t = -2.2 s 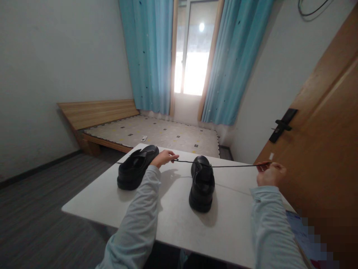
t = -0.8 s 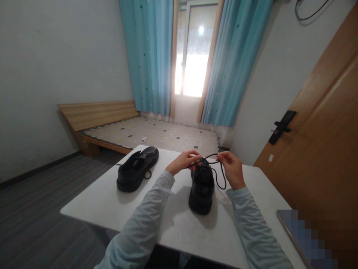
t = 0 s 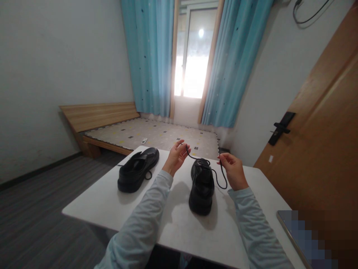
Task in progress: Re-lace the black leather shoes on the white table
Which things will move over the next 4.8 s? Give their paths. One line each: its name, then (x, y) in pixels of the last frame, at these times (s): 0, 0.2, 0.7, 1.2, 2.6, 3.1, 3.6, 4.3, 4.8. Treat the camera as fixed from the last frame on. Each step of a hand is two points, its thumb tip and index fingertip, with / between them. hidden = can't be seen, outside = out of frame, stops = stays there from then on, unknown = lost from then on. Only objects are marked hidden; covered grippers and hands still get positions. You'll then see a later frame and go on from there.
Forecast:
black shoelace: (206, 161) (213, 170) (213, 172) (213, 173) (208, 147) (211, 138) (214, 137) (219, 131) (212, 139)
left hand: (187, 145)/(184, 142) (202, 156)/(200, 154) (211, 165)/(210, 164) (211, 164)/(211, 164) (200, 124)/(197, 124) (208, 106)/(207, 107) (215, 94)/(214, 94) (229, 90)/(226, 91) (213, 100)/(212, 102)
right hand: (220, 156)/(218, 157) (217, 157)/(216, 159) (211, 158)/(210, 159) (211, 159)/(210, 159) (219, 164)/(217, 161) (216, 159)/(217, 156) (214, 160)/(217, 155) (204, 173)/(207, 167) (204, 173)/(207, 166)

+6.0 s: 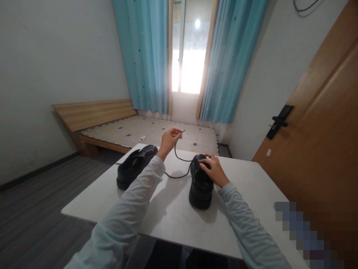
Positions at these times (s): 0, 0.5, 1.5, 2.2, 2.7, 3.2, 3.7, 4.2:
black shoelace: (185, 160) (186, 172) (186, 172) (187, 173) (188, 167) (192, 158) (199, 161) (200, 162)
left hand: (181, 135)/(182, 133) (192, 160)/(192, 161) (195, 161)/(194, 162) (194, 166)/(195, 163) (183, 160)/(186, 158) (182, 151)/(184, 153) (192, 159)/(190, 160) (195, 161)/(193, 161)
right hand: (201, 164)/(199, 162) (201, 165)/(198, 162) (200, 166)/(197, 163) (200, 165)/(199, 167) (205, 164)/(205, 165) (213, 155)/(215, 158) (223, 151)/(225, 152) (221, 150)/(222, 152)

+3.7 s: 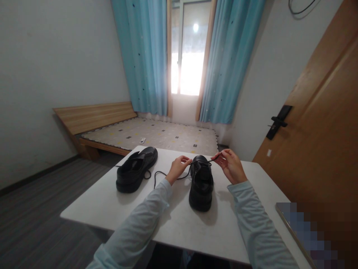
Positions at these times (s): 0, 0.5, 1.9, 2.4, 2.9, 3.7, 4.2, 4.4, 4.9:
black shoelace: (199, 162) (199, 163) (215, 160) (215, 165) (211, 163) (209, 167) (208, 166) stops
left hand: (192, 160)/(190, 161) (194, 163)/(193, 163) (202, 172)/(208, 165) (204, 173)/(207, 171) (204, 173)/(207, 171) (204, 173)/(206, 165) (205, 173)/(206, 168) (205, 170)/(206, 169) (201, 161)/(201, 162)
right hand: (222, 151)/(224, 153) (221, 151)/(221, 153) (259, 146)/(258, 148) (227, 154)/(231, 156) (215, 165)/(214, 165) (209, 167)/(209, 166) (209, 167)/(208, 164) (209, 166)/(208, 165) (204, 172)/(206, 165)

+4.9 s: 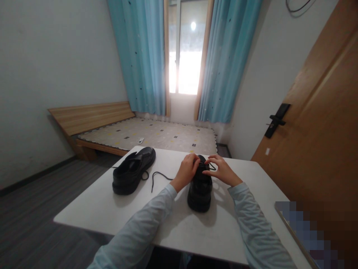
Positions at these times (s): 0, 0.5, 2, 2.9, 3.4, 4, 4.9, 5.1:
black shoelace: (205, 164) (195, 157) (186, 169) (185, 174) (186, 172) (195, 166) stops
left hand: (199, 160)/(199, 162) (186, 150)/(187, 153) (187, 153)/(186, 155) (195, 167)/(194, 167) (192, 162)/(193, 162) (189, 169)/(190, 165) (185, 172)/(186, 171) (186, 172)/(186, 172)
right hand: (203, 172)/(205, 165) (203, 172)/(205, 165) (207, 171)/(201, 165) (198, 170)/(196, 168) (200, 170)/(199, 171) (209, 163)/(210, 166) (205, 172)/(206, 175) (202, 178)/(203, 178)

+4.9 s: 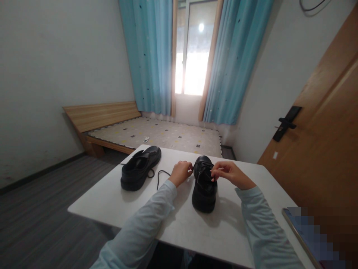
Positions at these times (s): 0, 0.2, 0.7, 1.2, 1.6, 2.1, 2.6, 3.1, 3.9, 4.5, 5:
black shoelace: (202, 168) (202, 168) (199, 163) (198, 159) (194, 157) (203, 156) (215, 158) (224, 159) (221, 175) stops
left hand: (192, 172)/(192, 171) (193, 172)/(192, 171) (193, 160)/(194, 159) (197, 157)/(195, 152) (192, 153)/(192, 147) (198, 159)/(197, 153) (201, 160)/(202, 161) (211, 174)/(213, 164) stops
right hand: (213, 172)/(213, 175) (210, 178)/(210, 178) (210, 167)/(208, 164) (203, 167)/(200, 156) (202, 165)/(201, 152) (212, 158)/(210, 157) (237, 151)/(237, 151) (253, 153)/(254, 153) (225, 161)/(224, 164) (220, 165)/(219, 166) (221, 165)/(220, 167)

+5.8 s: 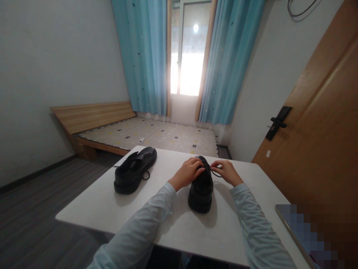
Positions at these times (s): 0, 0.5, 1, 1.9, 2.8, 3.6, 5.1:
black shoelace: (214, 173) (213, 171) (212, 171) (204, 165) (198, 161) (188, 159) (197, 166)
left hand: (204, 169)/(205, 167) (205, 166)/(205, 167) (205, 168)/(204, 168) (196, 155)/(196, 156) (176, 143)/(177, 146) (163, 138)/(163, 140) (193, 166)/(195, 165)
right hand: (210, 167)/(210, 169) (211, 168)/(210, 168) (210, 168)/(210, 169) (212, 168)/(212, 167) (212, 162)/(215, 164) (207, 165)/(205, 164) (202, 171)/(199, 168)

